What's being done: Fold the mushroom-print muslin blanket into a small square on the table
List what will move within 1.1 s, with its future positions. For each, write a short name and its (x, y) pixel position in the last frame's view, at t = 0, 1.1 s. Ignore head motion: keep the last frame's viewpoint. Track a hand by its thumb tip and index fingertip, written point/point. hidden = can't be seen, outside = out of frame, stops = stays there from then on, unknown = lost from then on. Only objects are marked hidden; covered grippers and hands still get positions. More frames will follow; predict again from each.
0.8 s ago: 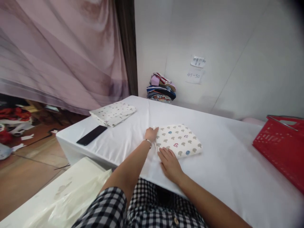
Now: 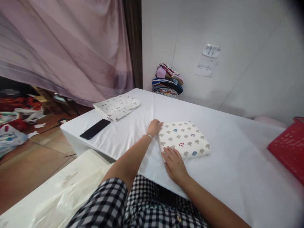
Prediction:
left hand: (162, 123)/(161, 125) (174, 131)/(172, 125)

